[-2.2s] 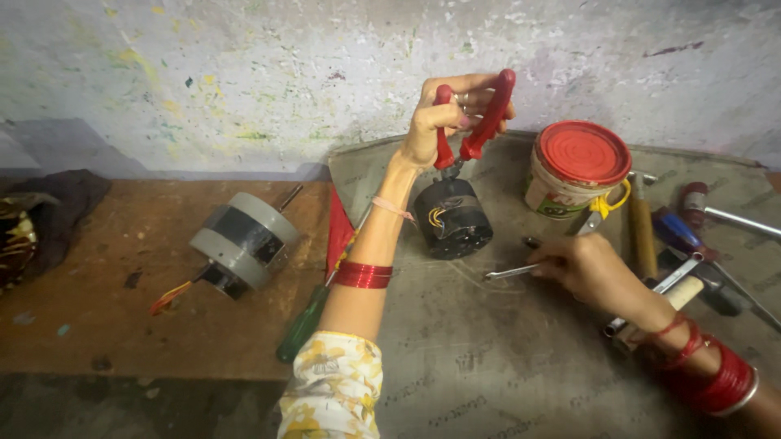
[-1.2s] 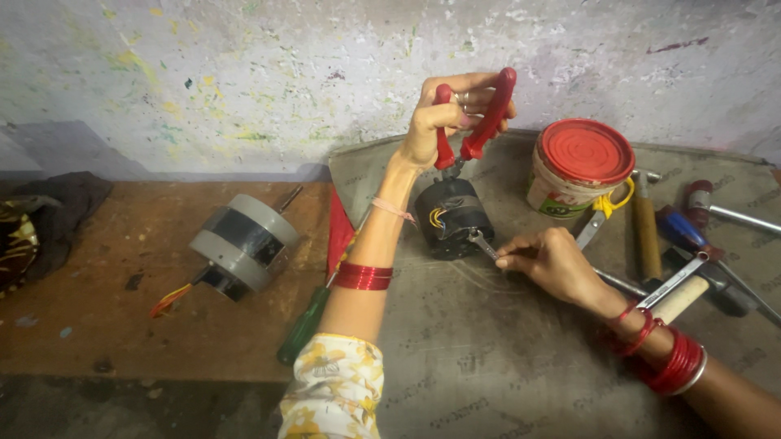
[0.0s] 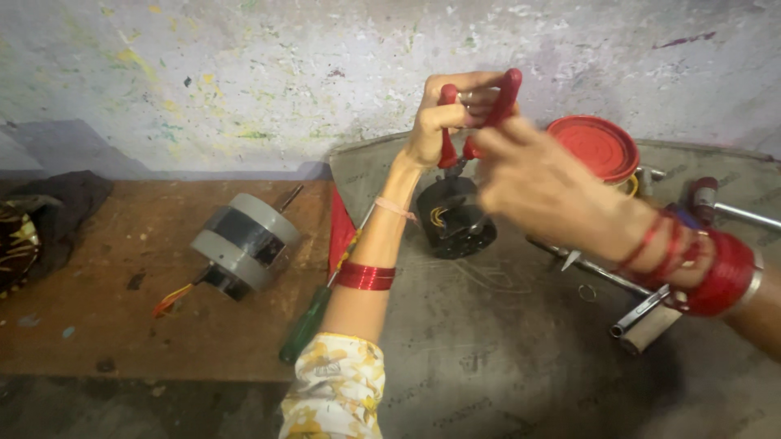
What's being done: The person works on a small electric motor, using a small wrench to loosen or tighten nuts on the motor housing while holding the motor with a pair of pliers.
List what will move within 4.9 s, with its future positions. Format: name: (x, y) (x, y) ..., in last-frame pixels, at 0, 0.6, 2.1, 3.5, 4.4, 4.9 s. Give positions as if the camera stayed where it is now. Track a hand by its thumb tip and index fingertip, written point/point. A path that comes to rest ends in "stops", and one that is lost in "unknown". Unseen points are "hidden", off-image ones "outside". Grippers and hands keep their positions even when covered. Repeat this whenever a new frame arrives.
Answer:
small silver wrench: hidden hidden (477, 255) (496, 254) (481, 250) (490, 238)
right hand: (510, 206)/(500, 206) (501, 246)/(486, 237) (484, 267)/(485, 261) (512, 260)/(508, 273) (484, 264)/(482, 261) (505, 249)/(503, 242)

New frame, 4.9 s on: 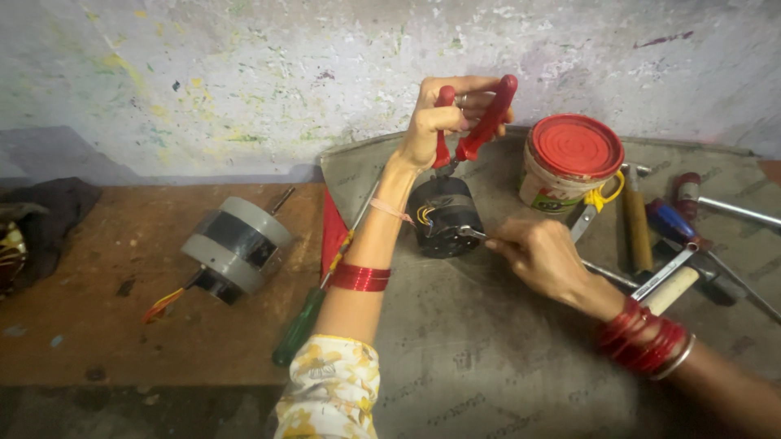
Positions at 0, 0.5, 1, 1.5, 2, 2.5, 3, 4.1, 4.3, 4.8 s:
small silver wrench: (482, 237) (485, 249) (488, 260) (492, 272) (463, 249) (466, 244) (461, 219) (466, 255) (470, 253) (479, 208)
left hand: (457, 126)/(504, 83) (461, 126)/(507, 84) (452, 121)/(495, 81) (453, 123)/(497, 83) (453, 122)/(497, 82) (451, 123)/(494, 82) (457, 124)/(501, 82) (448, 117)/(490, 73) (448, 117)/(489, 72) (456, 119)/(498, 75)
right hand: (497, 247)/(494, 240) (467, 214)/(453, 204) (472, 318)/(454, 301) (519, 278)/(515, 270) (471, 262)/(475, 251) (476, 254)/(480, 246) (468, 214)/(471, 197) (474, 317)/(467, 306) (474, 305)/(475, 289) (499, 189)/(499, 176)

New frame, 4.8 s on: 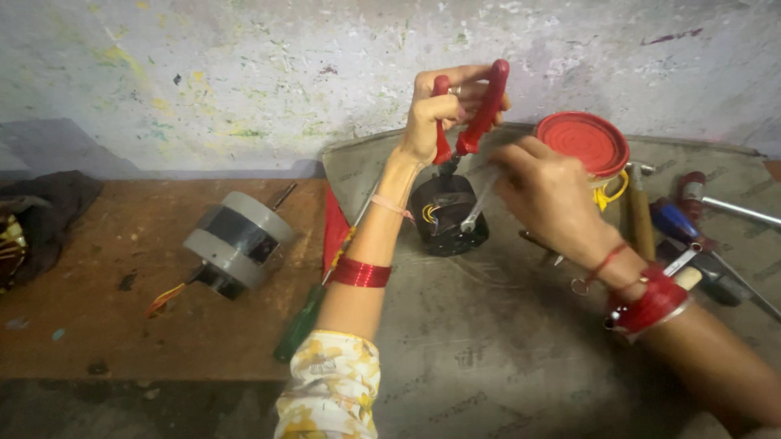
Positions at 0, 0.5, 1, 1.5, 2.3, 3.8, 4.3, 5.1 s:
small silver wrench: (480, 204) (490, 276) (485, 252) (485, 239) (480, 243) hidden (472, 256) (492, 257)
right hand: (499, 185)/(500, 172) (513, 257)/(512, 249) (506, 257)/(504, 255) (501, 244)/(500, 242) (494, 248)/(492, 249) (432, 272)/(413, 256) (493, 320)/(490, 314) (520, 261)/(521, 250)

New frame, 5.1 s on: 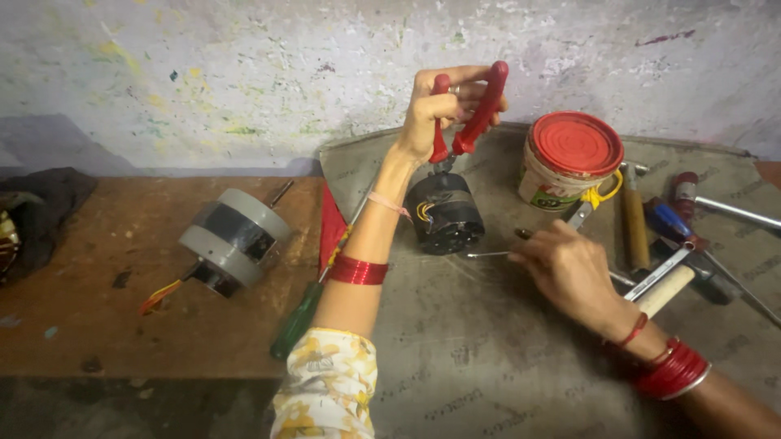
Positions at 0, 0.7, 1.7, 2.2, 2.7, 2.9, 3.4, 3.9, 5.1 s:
small silver wrench: (489, 255) (492, 234) (483, 226) (453, 239) (487, 235) (485, 216) hidden hidden hidden
right hand: (518, 259)/(519, 248) (510, 239)/(503, 241) (501, 229)/(505, 219) (432, 293)/(428, 285) (516, 269)/(509, 255) (525, 222)/(512, 208) (431, 284)/(407, 273) (481, 235)/(485, 224) (463, 236)/(475, 228)

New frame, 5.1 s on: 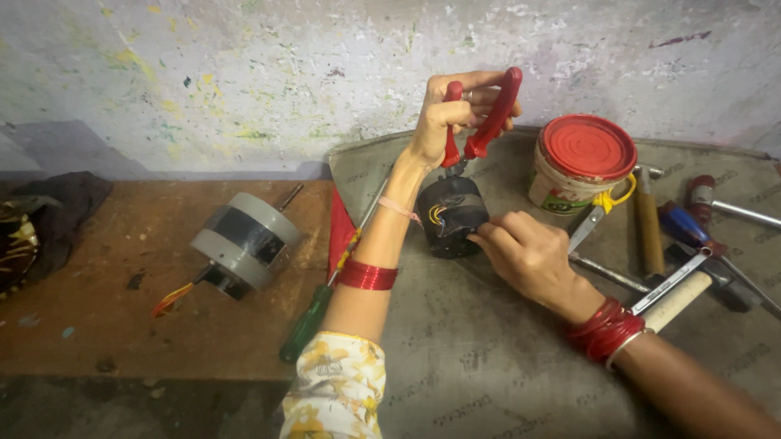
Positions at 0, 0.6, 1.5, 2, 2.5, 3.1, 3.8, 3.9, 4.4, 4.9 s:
red-handled pliers: (472, 133) (475, 132) (472, 132) (472, 132) (471, 133) (469, 132) (447, 123) (445, 122) (435, 120) (401, 113)
left hand: (467, 118)/(512, 79) (467, 121)/(512, 79) (462, 120)/(508, 77) (464, 122)/(509, 78) (464, 122)/(509, 78) (463, 120)/(508, 77) (431, 100)/(467, 55) (426, 98)/(461, 55) (418, 93)/(448, 49) (378, 78)/(392, 42)
right hand: (472, 239)/(484, 231) (474, 241)/(475, 230) (472, 237)/(484, 228) (473, 238)/(481, 224) (470, 239)/(478, 226) (475, 241)/(473, 224) (502, 214)/(504, 209) (504, 213)/(506, 208) (503, 225)/(504, 222) (503, 238)/(507, 229)

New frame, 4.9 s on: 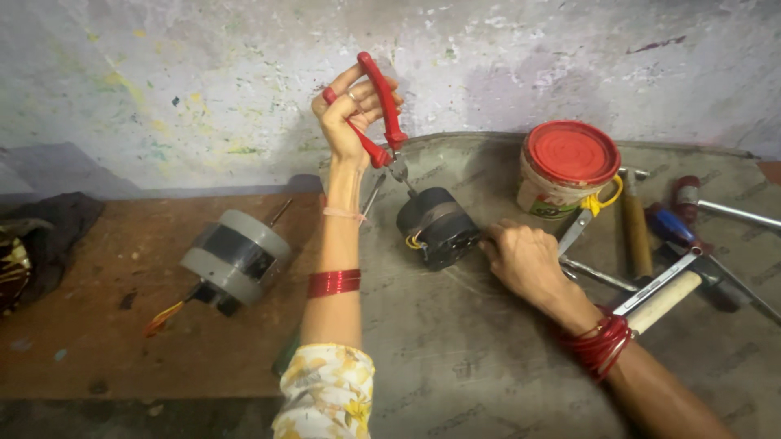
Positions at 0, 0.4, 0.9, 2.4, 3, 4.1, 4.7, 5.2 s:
red-handled pliers: (378, 129) (356, 131) (317, 127) (320, 218) stops
black electric motor: (438, 228) (418, 257) stops
long thin bolt: (409, 187) (402, 182) (391, 177) hidden (440, 121) (437, 151) (436, 156) (434, 158)
left hand: (355, 96)/(369, 61) (334, 98)/(338, 70) (304, 105)/(296, 79) (371, 177)/(365, 172) (430, 128)/(434, 131) (403, 156)/(407, 144) (403, 156)/(401, 153) (399, 153)/(397, 154)
right hand: (484, 246)/(489, 237) (492, 239)/(492, 230) (492, 238)/(494, 232) (482, 225)/(478, 214) (451, 120)/(449, 108) (459, 147)/(459, 147) (460, 156)/(460, 146) (461, 159)/(462, 147)

